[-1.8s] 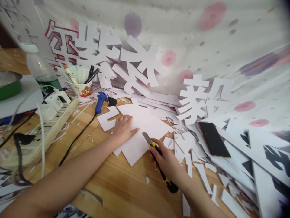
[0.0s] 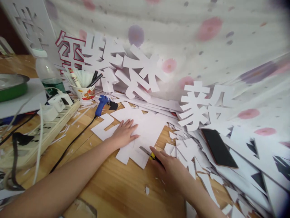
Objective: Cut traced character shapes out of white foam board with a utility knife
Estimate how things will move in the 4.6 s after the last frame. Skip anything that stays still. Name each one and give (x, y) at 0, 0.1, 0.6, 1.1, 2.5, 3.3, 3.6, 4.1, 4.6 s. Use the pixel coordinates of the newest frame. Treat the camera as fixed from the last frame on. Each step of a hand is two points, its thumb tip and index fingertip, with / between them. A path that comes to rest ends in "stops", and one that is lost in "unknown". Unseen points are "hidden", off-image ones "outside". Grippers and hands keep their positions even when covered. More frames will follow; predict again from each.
yellow and black utility knife: (157, 160) (156, 161) (153, 162) (153, 162) (150, 160) (152, 162) (153, 162) (155, 164) (159, 167)
right hand: (155, 160)/(150, 147) (153, 161)/(148, 147) (151, 162)/(146, 149) (151, 161)/(145, 148) (160, 166)/(146, 150) (165, 170)/(148, 152) (164, 168)/(150, 152) (166, 169)/(152, 154) (169, 170)/(153, 155)

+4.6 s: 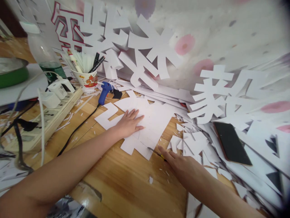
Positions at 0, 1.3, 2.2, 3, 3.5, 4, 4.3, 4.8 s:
yellow and black utility knife: (163, 159) (168, 162) (157, 153) (157, 151) (162, 156) (167, 160) (171, 164) (182, 166)
right hand: (174, 162)/(158, 147) (178, 167)/(165, 154) (157, 154)/(152, 143) (162, 156)/(152, 141) (168, 159)/(156, 145) (174, 163)/(161, 149) (176, 166)/(164, 153) (180, 166)/(171, 151)

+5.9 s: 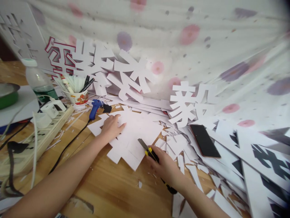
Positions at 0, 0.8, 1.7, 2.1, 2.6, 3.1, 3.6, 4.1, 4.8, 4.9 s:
yellow and black utility knife: (155, 159) (147, 160) (137, 160) (136, 160) (136, 160) (139, 161) (139, 158) (140, 158) stops
partly cut white foam board with traced character: (130, 133) (134, 135) stops
left hand: (125, 123)/(120, 116) (132, 126)/(130, 117) (134, 131)/(131, 121) stops
right hand: (150, 157)/(147, 151) (143, 160)/(139, 154) (140, 165)/(131, 149) (140, 164)/(131, 149) (144, 167)/(131, 150) (143, 172)/(131, 152) (144, 170)/(130, 150) (144, 171)/(130, 151) (148, 172)/(132, 152) (149, 173)/(132, 152)

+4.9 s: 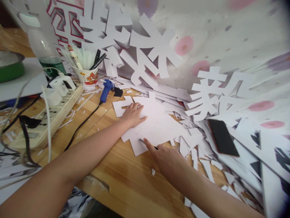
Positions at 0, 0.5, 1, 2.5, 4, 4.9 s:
yellow and black utility knife: (155, 148) (157, 150) (163, 156) (152, 146) (168, 159) (152, 149)
right hand: (163, 162)/(145, 140) (167, 164)/(146, 141) (174, 168)/(151, 146) (161, 159)/(141, 138) (182, 169)/(153, 151) (157, 156)/(144, 138)

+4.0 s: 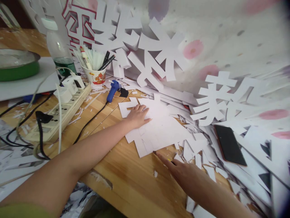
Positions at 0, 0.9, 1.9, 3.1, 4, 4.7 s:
yellow and black utility knife: (171, 162) (155, 151) (159, 150) (172, 165) (173, 159) (173, 147)
left hand: (151, 119)/(149, 110) (151, 118)/(149, 109) (150, 118)/(149, 109) (151, 118)/(149, 109) (151, 115)/(144, 106) (151, 115)/(147, 106)
right hand: (185, 173)/(156, 153) (159, 158)/(148, 139) (168, 161)/(148, 141) (184, 176)/(157, 154) (168, 151)/(165, 136) (168, 142)/(163, 129)

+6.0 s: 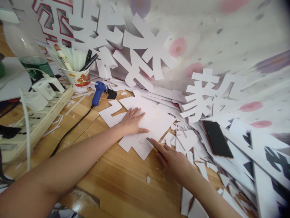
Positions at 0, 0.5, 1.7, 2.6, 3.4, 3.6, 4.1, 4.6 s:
yellow and black utility knife: (161, 154) (161, 154) (160, 150) (162, 153) (167, 156) (167, 158) (170, 159) (161, 154)
right hand: (159, 153)/(151, 138) (159, 153)/(151, 139) (164, 153)/(150, 138) (167, 156)/(153, 141) (176, 162)/(156, 145) (179, 164)/(157, 146) (170, 161)/(158, 144) (160, 154)/(152, 139)

